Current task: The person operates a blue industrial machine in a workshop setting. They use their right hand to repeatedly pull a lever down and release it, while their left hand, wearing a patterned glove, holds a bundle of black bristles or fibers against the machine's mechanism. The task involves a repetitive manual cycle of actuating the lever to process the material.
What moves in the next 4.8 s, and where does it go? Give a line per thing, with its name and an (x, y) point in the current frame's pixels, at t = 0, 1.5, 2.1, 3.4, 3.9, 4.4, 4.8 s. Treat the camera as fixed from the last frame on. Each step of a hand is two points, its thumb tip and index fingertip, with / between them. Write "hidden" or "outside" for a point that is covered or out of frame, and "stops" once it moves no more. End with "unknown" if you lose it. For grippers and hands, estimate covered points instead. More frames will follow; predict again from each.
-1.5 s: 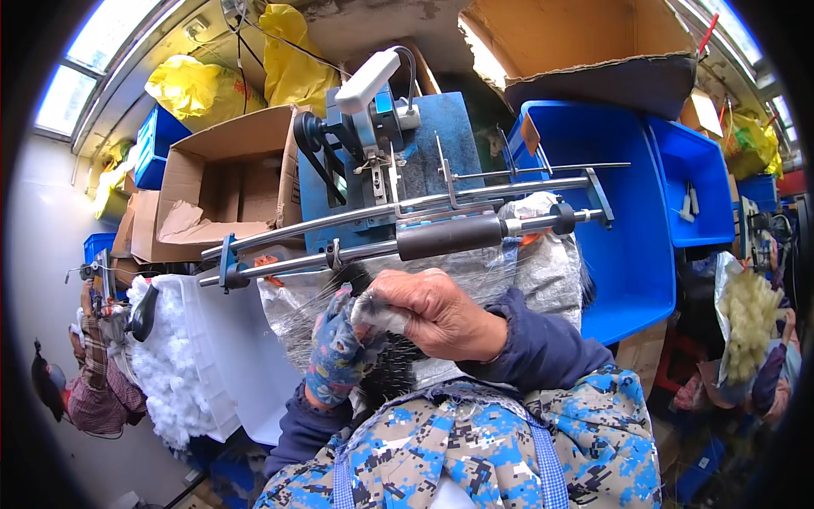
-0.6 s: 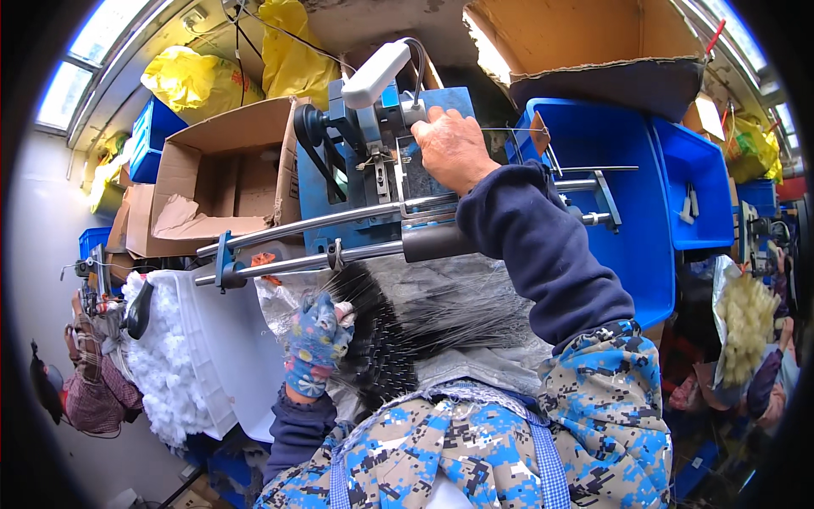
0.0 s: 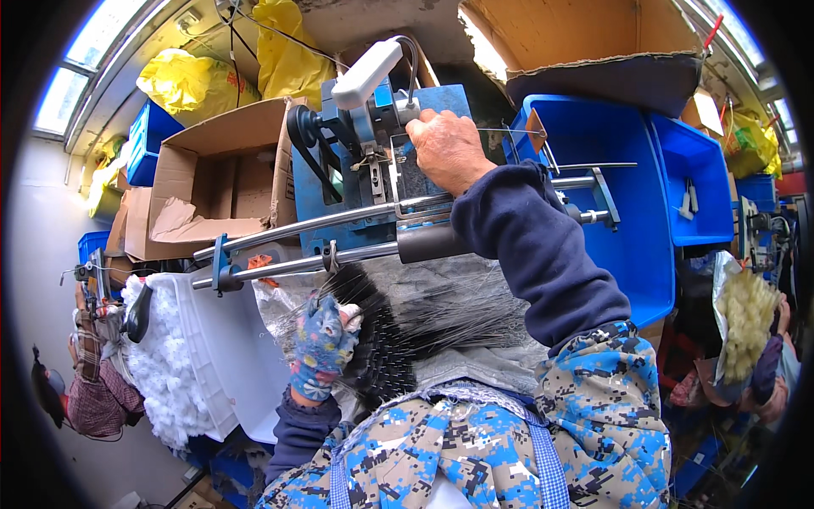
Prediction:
sliding carriage with black cylindrical grip: (438, 241) (406, 246) (453, 237) (443, 240) stops
thin wire-stem black brush: (483, 130) (445, 127) (457, 127) hidden hidden hidden hidden
left hand: (355, 322)/(355, 310) (362, 322)/(363, 309) (355, 321)/(353, 305) (373, 331)/(371, 314) (344, 330)/(334, 298) (337, 327)/(338, 310) (342, 324)/(340, 308)
right hand: (424, 141)/(419, 136) (395, 184)/(413, 135) (448, 171)/(455, 139) (367, 318)/(355, 316) (427, 135)/(423, 130) (417, 142)/(414, 140) (420, 144)/(417, 139)

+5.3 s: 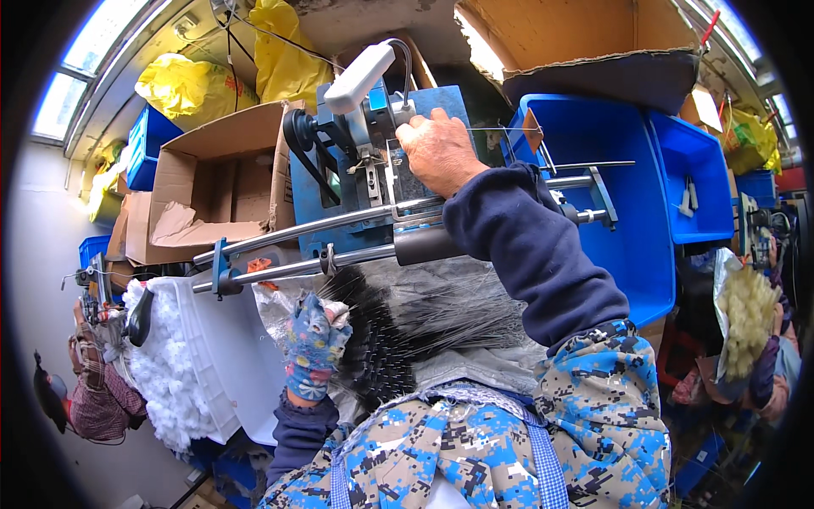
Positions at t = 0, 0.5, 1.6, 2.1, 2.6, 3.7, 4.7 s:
sliding carriage with black cylindrical grip: (434, 243) (434, 243) (404, 250) (444, 243) stops
thin wire-stem black brush: (477, 127) (475, 125) (441, 128) (460, 126) (453, 132) hidden hidden
left hand: (344, 323)/(341, 307) (350, 322)/(348, 307) (356, 322)/(358, 312) (347, 319)/(349, 309) (346, 325)/(344, 311) (361, 338)/(358, 319) (358, 328)/(350, 301)
right hand: (415, 145)/(412, 142) (408, 143)/(405, 140) (392, 184)/(411, 139) (436, 178)/(445, 137) (484, 146)/(480, 146) (366, 355)/(345, 345) (415, 148)/(413, 142)

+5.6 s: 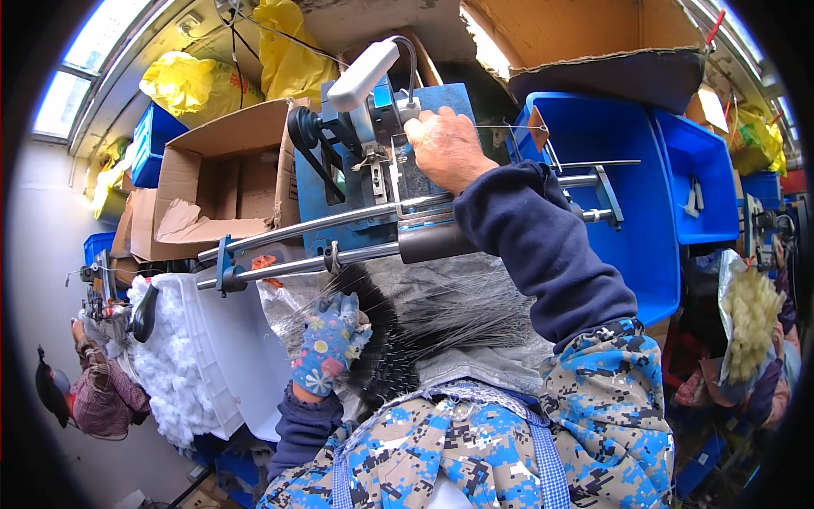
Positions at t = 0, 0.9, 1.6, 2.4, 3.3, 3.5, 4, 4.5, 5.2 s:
sliding carriage with black cylindrical grip: (440, 241) (440, 241) (440, 241) (440, 241) (440, 241) (445, 240) (411, 249) (447, 239) (442, 246)
thin wire-stem black brush: (483, 126) (480, 125) (480, 124) (482, 126) (491, 122) (458, 124) (449, 126) (441, 126) hidden
left hand: (364, 332)/(356, 302) (361, 327)/(359, 301) (366, 330)/(364, 304) (368, 329)/(365, 304) (377, 307)/(378, 278) (328, 307)/(325, 292) (347, 320)/(348, 301) (324, 322)/(321, 298) (386, 326)/(383, 310)
right hand: (419, 141)/(417, 137) (417, 142)/(414, 139) (418, 142)/(416, 138) (420, 142)/(418, 138) (423, 145)/(427, 130) (437, 165)/(447, 132) (399, 182)/(417, 137) (450, 157)/(456, 130) (386, 320)/(371, 309)

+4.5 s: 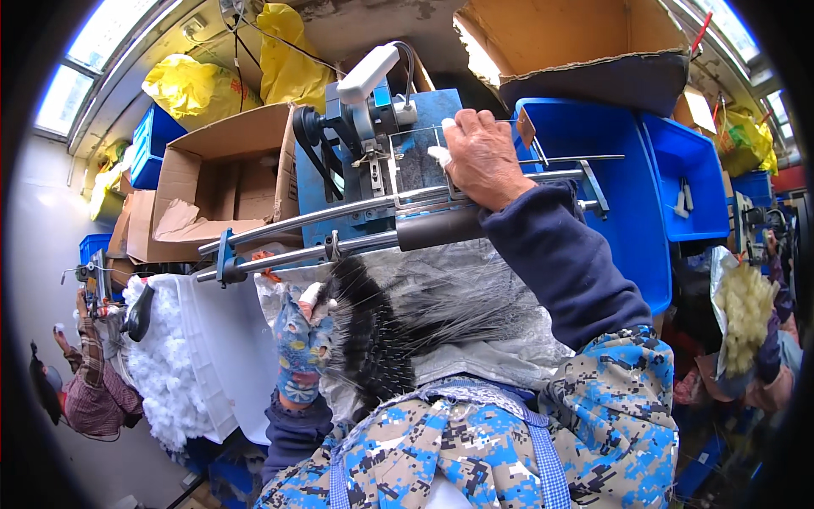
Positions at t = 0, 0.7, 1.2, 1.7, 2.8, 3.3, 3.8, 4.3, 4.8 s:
sliding carriage with black cylindrical grip: (445, 228) (442, 227) (442, 227) (442, 227) (398, 236) (444, 228) stops
thin wire-stem black brush: hidden hidden (494, 125) (482, 126) (440, 126) (447, 126) hidden hidden hidden
left hand: (324, 309)/(323, 286) (386, 310)/(384, 292) (355, 310)/(353, 291) (351, 310)/(349, 289) (340, 317)/(341, 297) (338, 310)/(339, 297) (331, 312)/(334, 295) (344, 292)/(343, 278) (350, 300)/(351, 286)
right hand: (448, 155)/(454, 130) (389, 295)/(375, 283) (429, 138)/(426, 134) (420, 140)/(417, 137) (388, 180)/(407, 138) (453, 151)/(461, 124) (453, 270)/(442, 245) (391, 268)/(379, 241) (440, 133)/(428, 127)

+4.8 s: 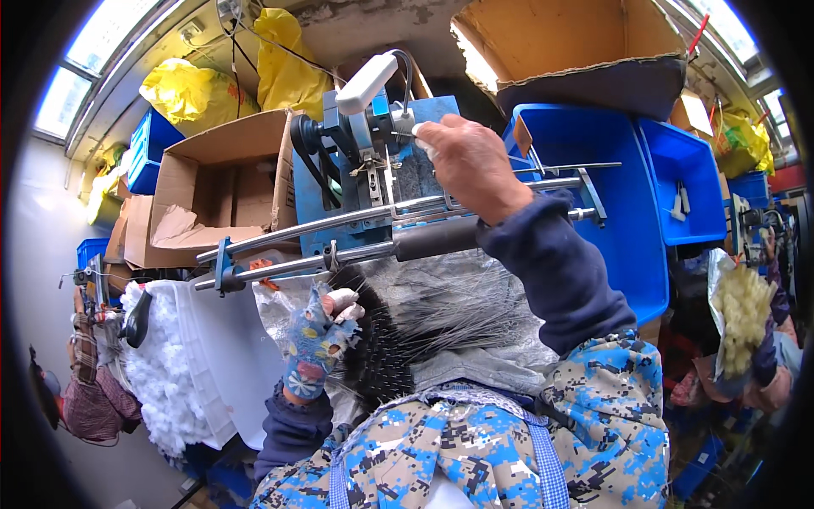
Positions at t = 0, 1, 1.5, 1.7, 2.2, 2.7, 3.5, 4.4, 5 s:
sliding carriage with black cylindrical grip: (443, 238) (443, 238) (443, 238) (446, 235) (417, 243) (438, 239) stops
thin wire-stem black brush: (407, 135) (482, 138) (486, 130) (448, 133) (449, 134) (464, 133) (388, 280) hidden hidden
left hand: (349, 310)/(350, 295) (356, 310)/(357, 299) (361, 312)/(365, 302) (350, 313)/(353, 304) (357, 318)/(360, 306) (337, 315)/(339, 302) (355, 346)/(338, 319) (349, 319)/(344, 302) (338, 352)/(340, 334)
right hand: (439, 142)/(427, 136) (422, 149)/(417, 145) (422, 150)/(421, 135) (433, 176)/(444, 144) (402, 184)/(421, 142) (429, 181)/(439, 146) (394, 290)/(366, 288) (419, 150)/(418, 144) (416, 149)/(415, 147)

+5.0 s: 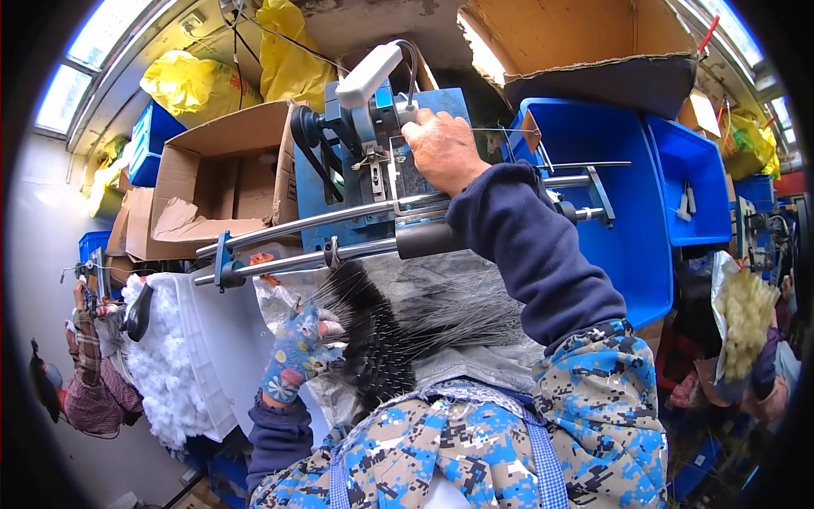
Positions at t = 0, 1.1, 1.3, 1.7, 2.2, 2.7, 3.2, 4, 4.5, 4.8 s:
sliding carriage with black cylindrical grip: (435, 237) (377, 247) (439, 237) stops
thin wire-stem black brush: (481, 130) (420, 132) (467, 126) (443, 141) (370, 315) hidden hidden hidden hidden hidden
thin wire-stem black brush: hidden hidden hidden hidden hidden (435, 165) (484, 133) (485, 135) (482, 128) (479, 128)
left hand: (338, 350)/(339, 332) (331, 330)/(326, 310) (303, 327)/(295, 313) (289, 328)/(286, 316) (319, 358)/(312, 334) (321, 349)/(320, 337) (325, 288)/(319, 285) (302, 325)/(288, 298) (338, 325)/(327, 298) (347, 323)/(340, 298)
right hand: (416, 143)/(415, 141) (372, 186)/(391, 143) (432, 180)/(442, 146) (479, 162)/(474, 160) (411, 281)/(380, 284) (456, 180)/(443, 170) (420, 144)/(418, 139) (420, 145)/(417, 141) (414, 144)/(413, 145) (413, 145)/(409, 140)

